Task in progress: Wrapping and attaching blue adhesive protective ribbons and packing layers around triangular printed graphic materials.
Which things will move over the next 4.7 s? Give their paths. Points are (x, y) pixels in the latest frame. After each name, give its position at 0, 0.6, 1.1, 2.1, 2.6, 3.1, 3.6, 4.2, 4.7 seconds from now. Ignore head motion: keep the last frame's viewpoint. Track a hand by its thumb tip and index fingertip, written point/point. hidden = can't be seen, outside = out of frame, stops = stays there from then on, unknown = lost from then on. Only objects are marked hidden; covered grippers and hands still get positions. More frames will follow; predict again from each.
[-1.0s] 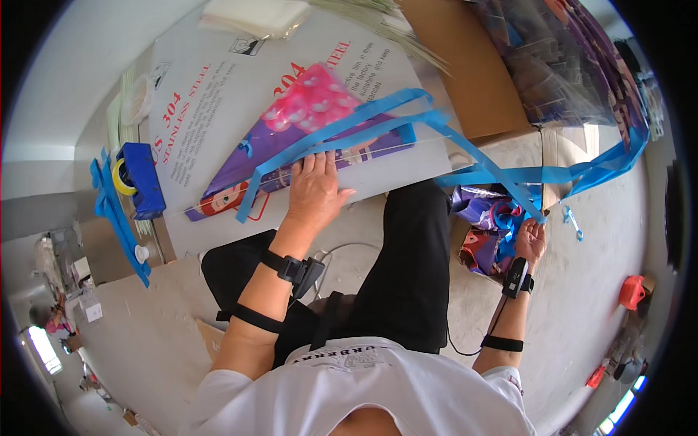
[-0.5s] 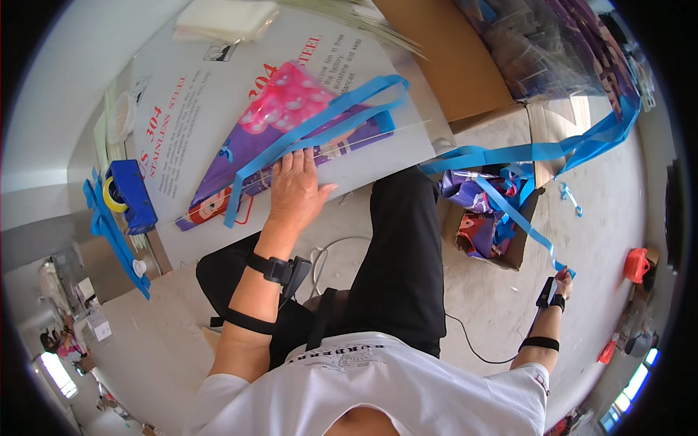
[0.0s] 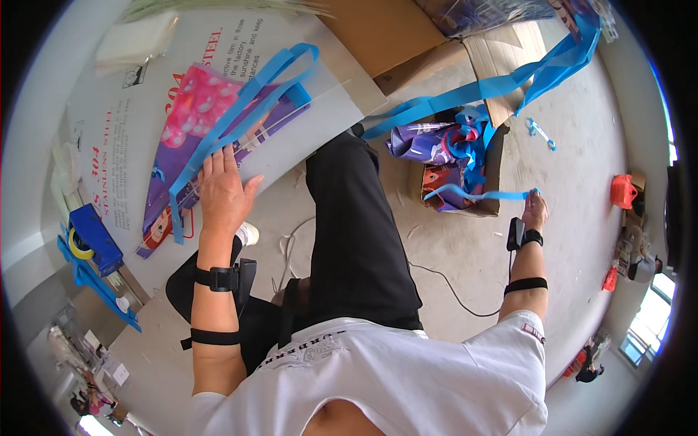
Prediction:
short blue ribbon strip: (482, 196) (456, 173) hidden hidden hidden hidden hidden hidden hidden
long blue ribbon tail: (240, 106) (240, 106) (240, 106) (240, 106) (245, 133) (269, 109) (235, 123) (224, 151) (280, 112)
purple and pink triangular printed kite: (207, 136) (207, 136) (207, 136) (207, 154) stops
left hand: (256, 178)/(227, 143) (249, 181)/(220, 147) (263, 176)/(233, 141) (246, 188)/(241, 171) (236, 155)/(224, 142) (268, 103)/(259, 102) (203, 155)/(210, 154) (118, 241)/(117, 237) (291, 41)/(292, 48)
right hand: (537, 193)/(537, 192) (509, 190)/(512, 194) (306, 164)/(304, 158) (271, 174)/(269, 171) (263, 175)/(260, 165) (260, 178)/(246, 157) (263, 148)/(256, 118) (257, 154)/(256, 125) (246, 159)/(250, 137)

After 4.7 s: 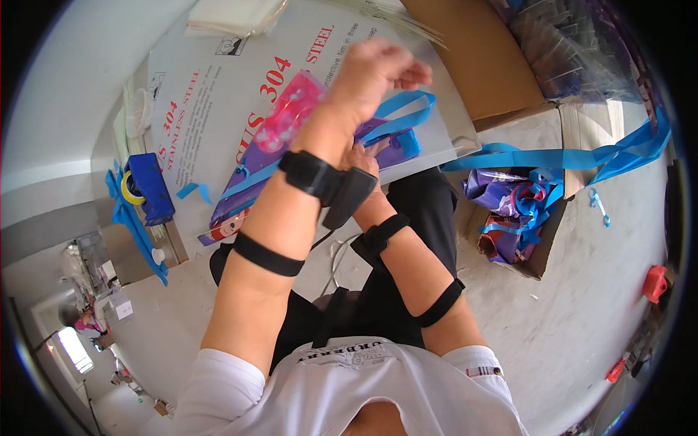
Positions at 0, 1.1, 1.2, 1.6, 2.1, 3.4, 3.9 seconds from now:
long blue ribbon tail: (373, 126) (379, 103) (338, 117) (285, 151) (263, 164) (268, 166) (276, 164)
left hand: (408, 65)/(406, 72) (379, 78)/(376, 81) (324, 50)/(331, 58) (208, 182)/(205, 182) (358, 123)/(339, 105) (343, 129)/(330, 134) (236, 191)/(234, 194)
right hand: (330, 163)/(338, 142) (331, 164)/(337, 138) (335, 163)/(344, 137) (333, 161)/(343, 132) (335, 164)/(345, 133) (337, 154)/(353, 111) unknown

